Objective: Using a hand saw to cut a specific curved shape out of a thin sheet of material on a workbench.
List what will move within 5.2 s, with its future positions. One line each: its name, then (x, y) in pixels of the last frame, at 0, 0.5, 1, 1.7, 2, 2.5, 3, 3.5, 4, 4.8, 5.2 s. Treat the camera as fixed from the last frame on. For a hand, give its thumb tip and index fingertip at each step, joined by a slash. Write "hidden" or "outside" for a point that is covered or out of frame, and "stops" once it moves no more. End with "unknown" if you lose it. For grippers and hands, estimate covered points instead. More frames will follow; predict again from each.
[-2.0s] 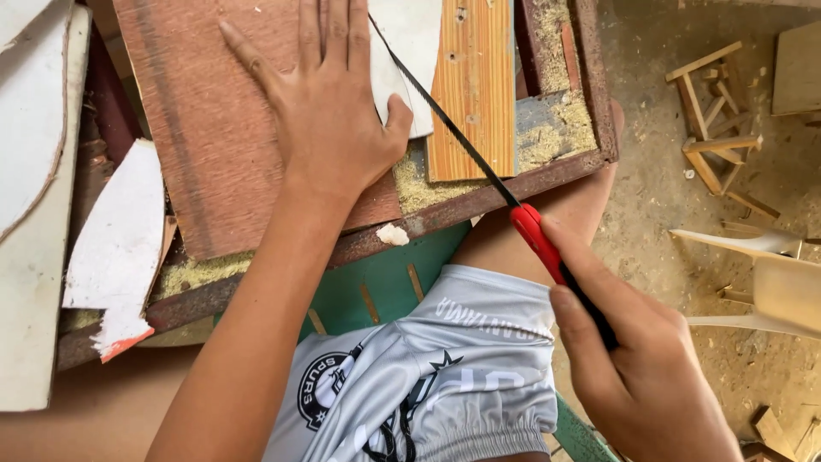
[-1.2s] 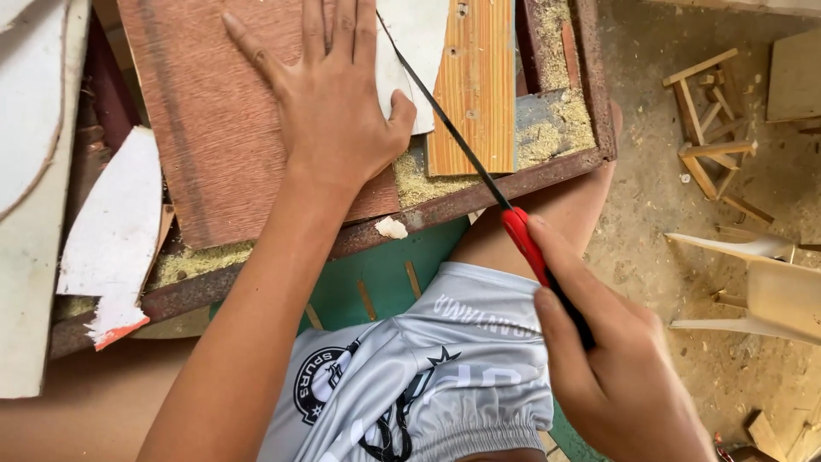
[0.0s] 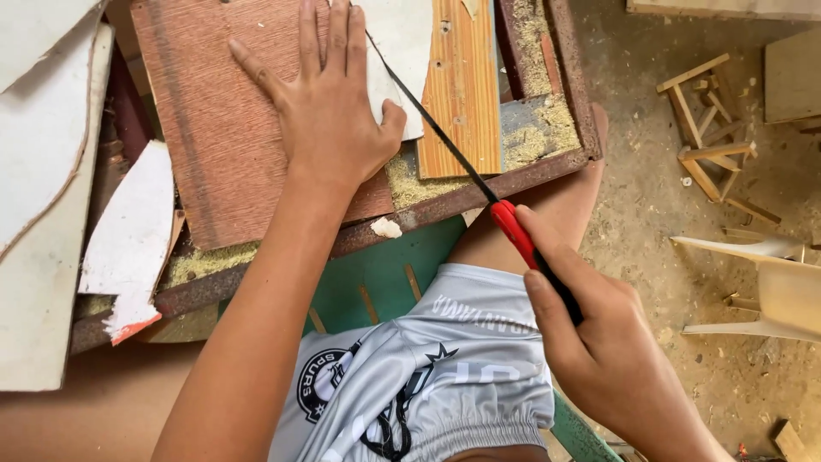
hand saw with red and black handle: (500, 209) (517, 222) (516, 221) (510, 217) (512, 231) (518, 246) (515, 237) (549, 219) (572, 258) (529, 245) (516, 228)
left hand: (392, 93)/outside (393, 96)/outside (402, 150)/(355, 5) (405, 150)/(359, 6) (406, 152)/(366, 48) (401, 147)/(358, 10) (404, 147)/(355, 5) (403, 144)/(360, 28) (408, 150)/(367, 65) (399, 155)/(356, 69) (396, 163)/(353, 79)
right hand: (531, 284)/(517, 209) (546, 292)/(532, 220) (551, 297)/(526, 223) (548, 297)/(524, 211) (545, 306)/(530, 222) (552, 331)/(537, 243) (542, 318)/(527, 239) (601, 291)/(582, 209) (624, 333)/(608, 250) (567, 324)/(562, 248) (554, 306)/(545, 233)

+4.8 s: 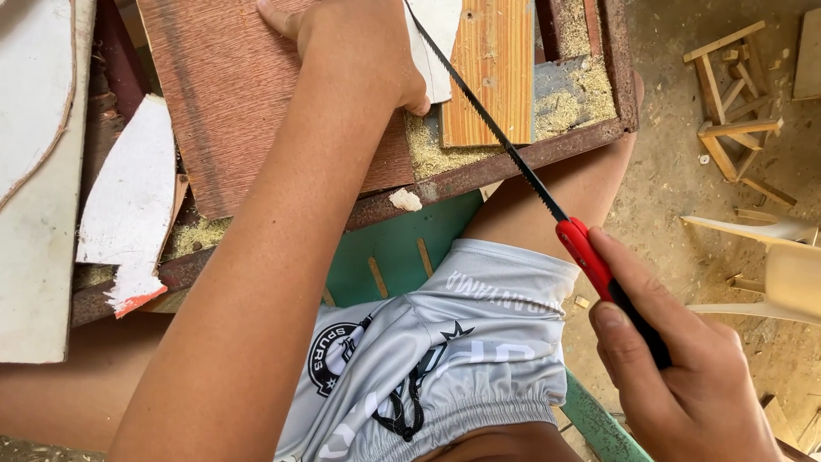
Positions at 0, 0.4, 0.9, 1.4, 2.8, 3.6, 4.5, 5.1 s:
hand saw with red and black handle: (570, 228) (559, 211) (583, 227) (548, 231) (548, 228) (536, 202) (501, 155) (531, 157)
left hand: (424, 125)/(379, 25) (420, 133)/(375, 36) (415, 130)/(360, 27) (437, 112)/(393, 20) (426, 120)/outside (427, 120)/outside (431, 116)/outside (433, 116)/outside
right hand: (608, 315)/(606, 233) (598, 297)/(592, 217) (610, 306)/(602, 225) (568, 303)/(557, 221) (572, 295)/(550, 219) (555, 265)/(538, 185) (520, 214)/(512, 139) (547, 220)/(533, 145)

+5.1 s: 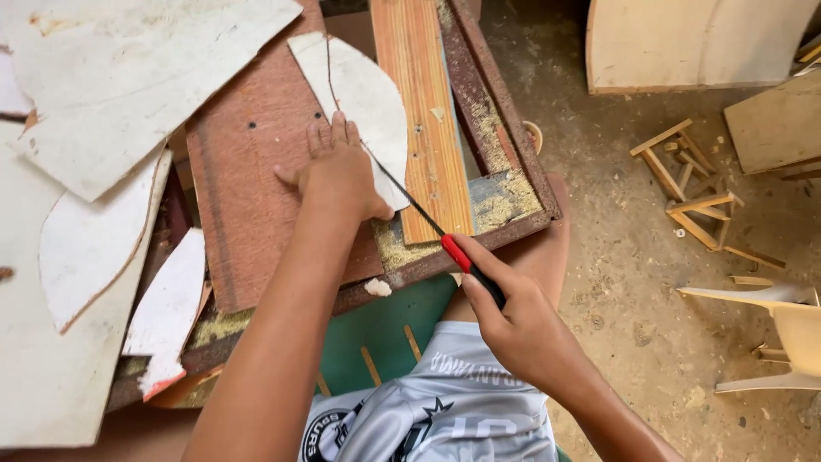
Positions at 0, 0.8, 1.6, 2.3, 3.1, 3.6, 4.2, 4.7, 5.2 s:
hand saw with red and black handle: (448, 241) (483, 270) (468, 259) (493, 278) (499, 291) (413, 203) (403, 190) (439, 239) (416, 225)
left hand: (392, 222)/(347, 123) (393, 214)/(343, 121) (395, 215)/(345, 123) (395, 214)/(345, 121) (388, 211)/(344, 119) (394, 211)/(343, 120) (395, 215)/(349, 121) (406, 219)/(357, 122) (403, 203)/(357, 129)
right hand: (463, 283)/(451, 234) (513, 314)/(489, 260) (491, 304)/(470, 253) (515, 326)/(495, 272) (525, 339)/(506, 286) (431, 235)/(420, 195) (415, 218)/(406, 183) (456, 279)/(448, 228) (428, 280)/(424, 223)

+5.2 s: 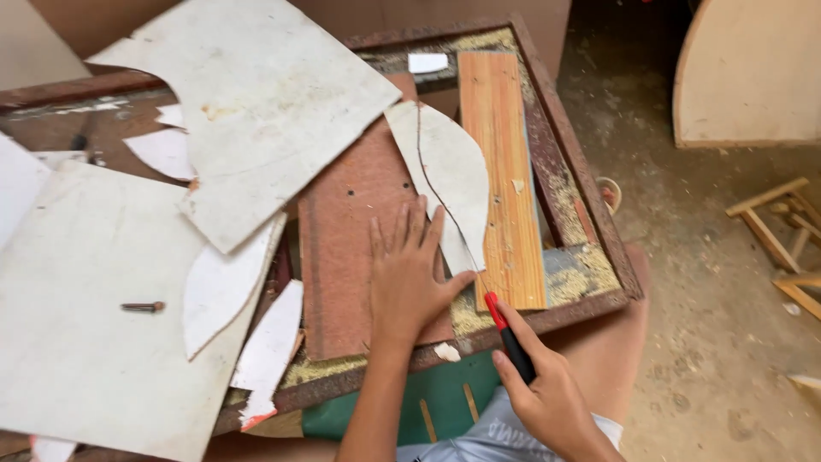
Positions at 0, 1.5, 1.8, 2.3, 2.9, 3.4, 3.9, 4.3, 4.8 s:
hand saw with red and black handle: (491, 300) (503, 286) (493, 283) (505, 302) (542, 333) (537, 319) (560, 346) (556, 353) (531, 331)
left hand: (479, 273)/(443, 204) (477, 273)/(459, 203) (478, 274)/(457, 203) (484, 277)/(459, 201) (484, 275)/(459, 199) (480, 272)/(459, 201) (481, 271)/(458, 199) (466, 259)/(459, 201) (464, 260)/(460, 202)
right hand: (500, 356)/(499, 299) (529, 346)/(524, 291) (526, 340)/(517, 284) (539, 373)/(526, 316) (593, 419)/(575, 352) (596, 400)/(577, 336) (623, 432)/(598, 363) (608, 437)/(585, 367) (571, 401)/(557, 342)

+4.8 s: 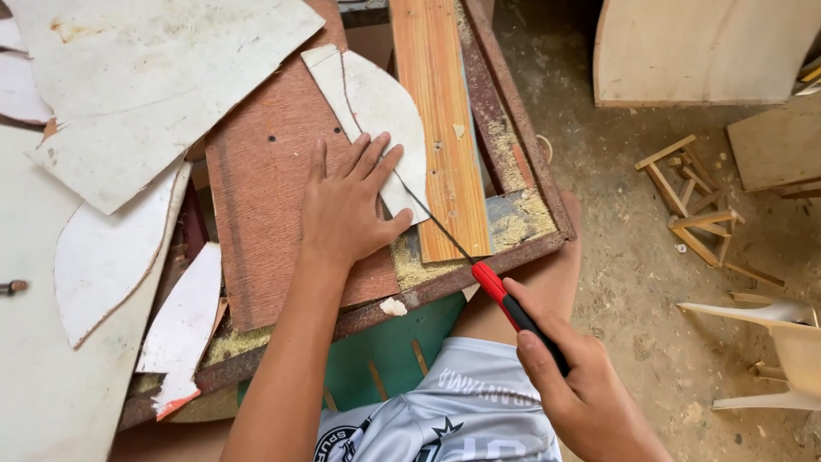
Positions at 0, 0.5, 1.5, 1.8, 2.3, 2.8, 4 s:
hand saw with red and black handle: (481, 271) (453, 234) (515, 299) (502, 306) (459, 255) (433, 224) (423, 208)
left hand: (408, 206)/(400, 142) (416, 226)/(398, 146) (416, 224)/(393, 146) stops
right hand: (522, 335)/(507, 279) (489, 290)/(473, 242) (576, 378)/(551, 319) (555, 379)/(528, 323) (502, 312)/(475, 260) (460, 272)/(439, 226) (446, 246)/(430, 202)

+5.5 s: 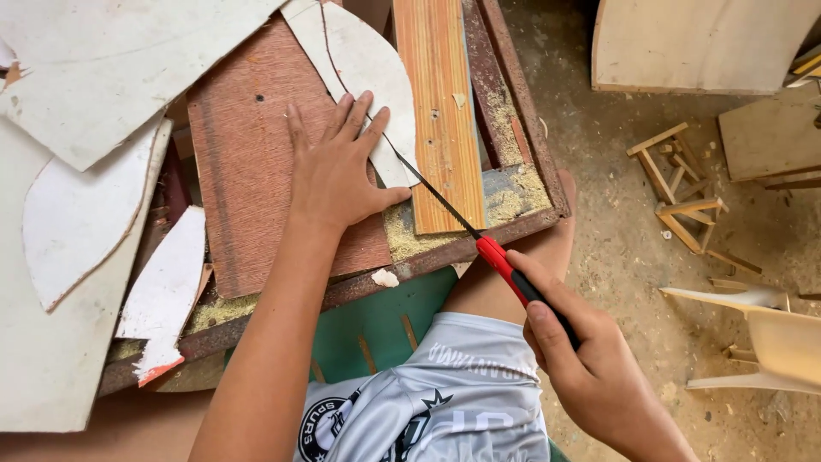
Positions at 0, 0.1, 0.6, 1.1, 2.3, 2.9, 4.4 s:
hand saw with red and black handle: (485, 245) (478, 237) (417, 168) (468, 220) (429, 191) (440, 204) (446, 225)
right hand: (534, 306)/(510, 250) (522, 293)/(497, 241) (448, 197)/(430, 164) (509, 265)/(487, 220) (475, 233)/(460, 196) (477, 241)/(461, 205) (480, 270)/(467, 224)

